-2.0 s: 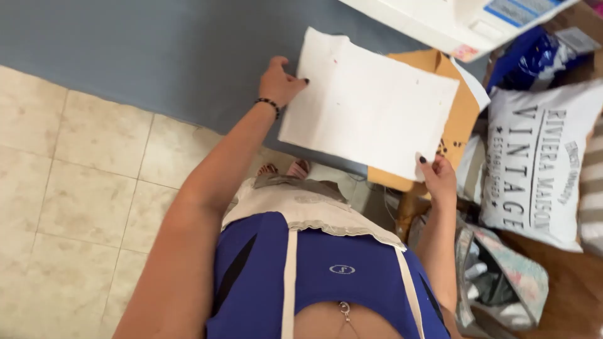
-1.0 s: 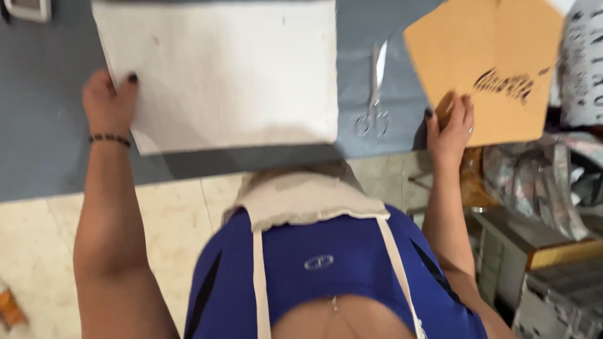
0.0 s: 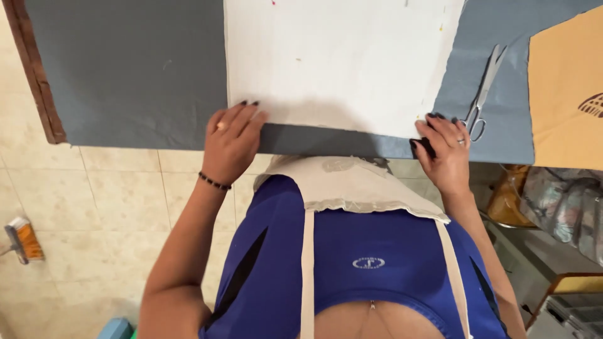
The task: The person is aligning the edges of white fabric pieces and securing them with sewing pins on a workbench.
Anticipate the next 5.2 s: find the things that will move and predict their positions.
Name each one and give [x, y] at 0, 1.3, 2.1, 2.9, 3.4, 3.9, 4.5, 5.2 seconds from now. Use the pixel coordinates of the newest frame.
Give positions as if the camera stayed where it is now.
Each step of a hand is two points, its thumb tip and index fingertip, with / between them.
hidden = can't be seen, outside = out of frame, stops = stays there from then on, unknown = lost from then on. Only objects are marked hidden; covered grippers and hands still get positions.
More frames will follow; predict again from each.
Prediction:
thin white fabric rectangle: [337, 55] hidden [325, 1] [318, 74] [318, 58] stops
cream fabric rectangle: hidden [316, 85] [337, 3] hidden hidden hidden hidden hidden
left hand: [258, 124]/[265, 112] [219, 25]/[218, 21] [170, 9]/[164, 0] [340, 120]/[352, 100] [413, 129]/[435, 86] [419, 125]/[442, 110] [423, 23]/[420, 20] [391, 67]/[393, 66]
right hand: [413, 141]/[417, 126] [451, 53]/[437, 50] unknown

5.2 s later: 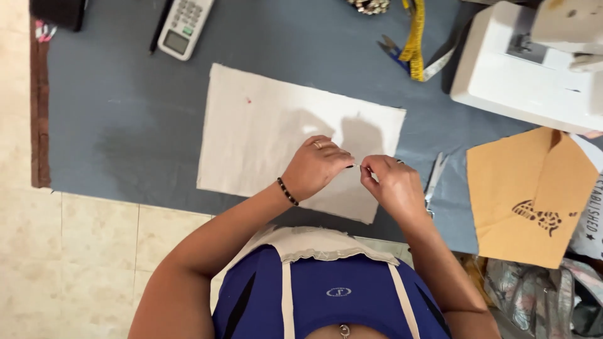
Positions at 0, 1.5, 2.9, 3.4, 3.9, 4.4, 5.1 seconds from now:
red-headed sewing pin: [249, 100] hidden [198, 151] hidden hidden hidden hidden
left hand: [349, 161]/[351, 160] [215, 115]/[218, 112] [183, 147]/[189, 146] [206, 149]/[212, 147] [199, 162]/[204, 159] [176, 174]/[183, 174] [168, 180]/[175, 179]
right hand: [368, 170]/[367, 166] [248, 133]/[256, 132] [226, 143]/[224, 133] [222, 147]/[222, 139] [204, 165]/[204, 161] [186, 175]/[183, 170] [164, 187]/[160, 179]

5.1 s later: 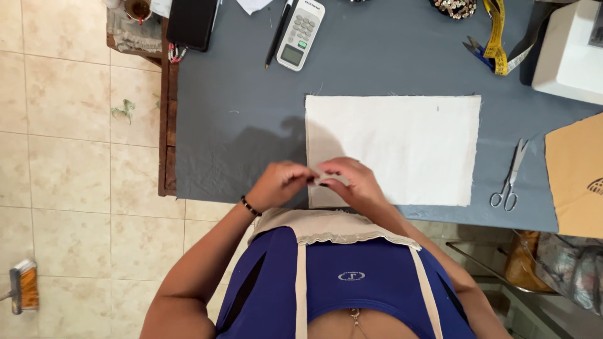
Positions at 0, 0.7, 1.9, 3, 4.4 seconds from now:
thin white fabric rectangle: [391, 151] [391, 151] [391, 151] [387, 143] [267, 123]
cream fabric rectangle: hidden hidden hidden [456, 183] [407, 146]
left hand: [309, 177]/[313, 176] [241, 25]/[240, 17] [412, 186]/[422, 174] [454, 172]/[457, 165] [225, 154]/[224, 142]
right hand: [324, 182]/[321, 174] [381, 223]/[371, 231] [462, 191]/[473, 175] [466, 188]/[474, 173] [464, 178]/[471, 164]

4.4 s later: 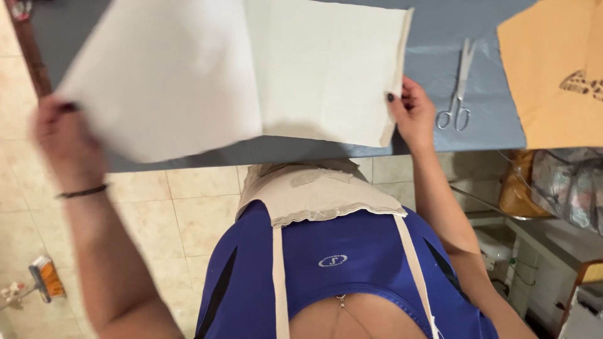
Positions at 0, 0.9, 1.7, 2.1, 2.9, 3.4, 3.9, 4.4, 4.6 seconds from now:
thin white fabric rectangle: [165, 75] [114, 86] [169, 80] stops
cream fabric rectangle: [325, 71] [334, 69] [360, 123] [337, 123] [322, 99] outside [316, 86] stops
left hand: [84, 114]/[75, 99] [219, 140]/[209, 113] [246, 143]/[257, 136] [231, 60]/[236, 58] [332, 44]/[332, 33] [221, 30]/[242, 11] [256, 148]/[262, 148] [360, 72]/[372, 57] [367, 57]/[376, 48]
right hand: [391, 96]/[399, 77] [384, 129]/[380, 110] [494, 114]/[486, 111] [455, 43]/[452, 47] [410, 39]/[410, 32] [533, 17]/[519, 36] [407, 143]/[399, 146] [374, 102]/[365, 87] [410, 86]/[400, 60]

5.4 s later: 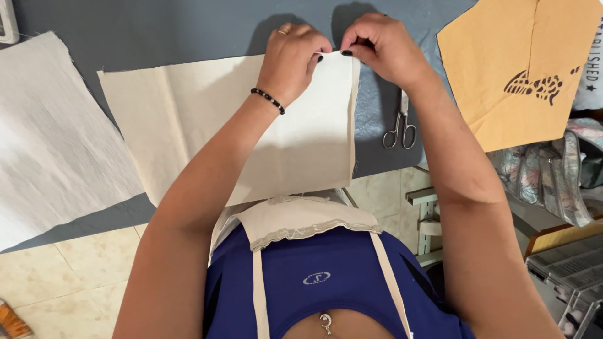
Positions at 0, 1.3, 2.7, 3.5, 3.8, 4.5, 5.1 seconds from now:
cream fabric rectangle: [243, 132] [242, 134] [238, 138] [236, 143] [236, 141] [234, 140] [238, 146]
left hand: [308, 54]/[327, 53] [309, 62]/[338, 52] [273, 64]/[302, 56] [288, 72]/[307, 60] [286, 73]/[310, 58] [294, 67]/[311, 55] [298, 74]/[309, 63]
right hand: [351, 48]/[345, 50] [381, 52]/[362, 49] [321, 47]/[331, 49] outside outside outside outside

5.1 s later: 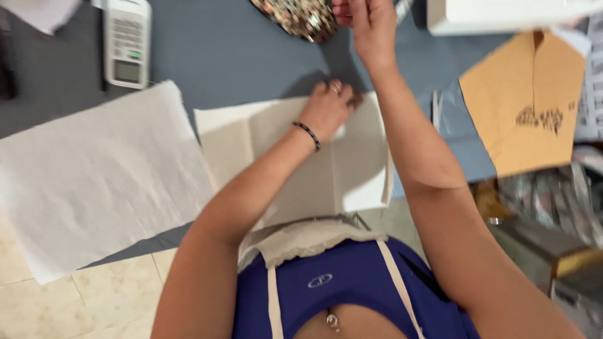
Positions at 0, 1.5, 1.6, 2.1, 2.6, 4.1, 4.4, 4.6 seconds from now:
cream fabric rectangle: [301, 165] [310, 156] [304, 154] [303, 158] [304, 158] [287, 154] [291, 156] [293, 161]
left hand: [349, 106]/[358, 97] [350, 92]/[358, 97] [353, 91]/[360, 98] [357, 93]/[366, 93] [354, 99]/[370, 96] [348, 119]/[385, 95] [346, 118]/[385, 95] [355, 108]/[384, 95]
right hand: outside/[343, 3] [414, 75]/[410, 69] [396, 83]/[393, 81] [385, 94]/[380, 96] [395, 92]/[383, 97] [396, 70]/[395, 65] unknown

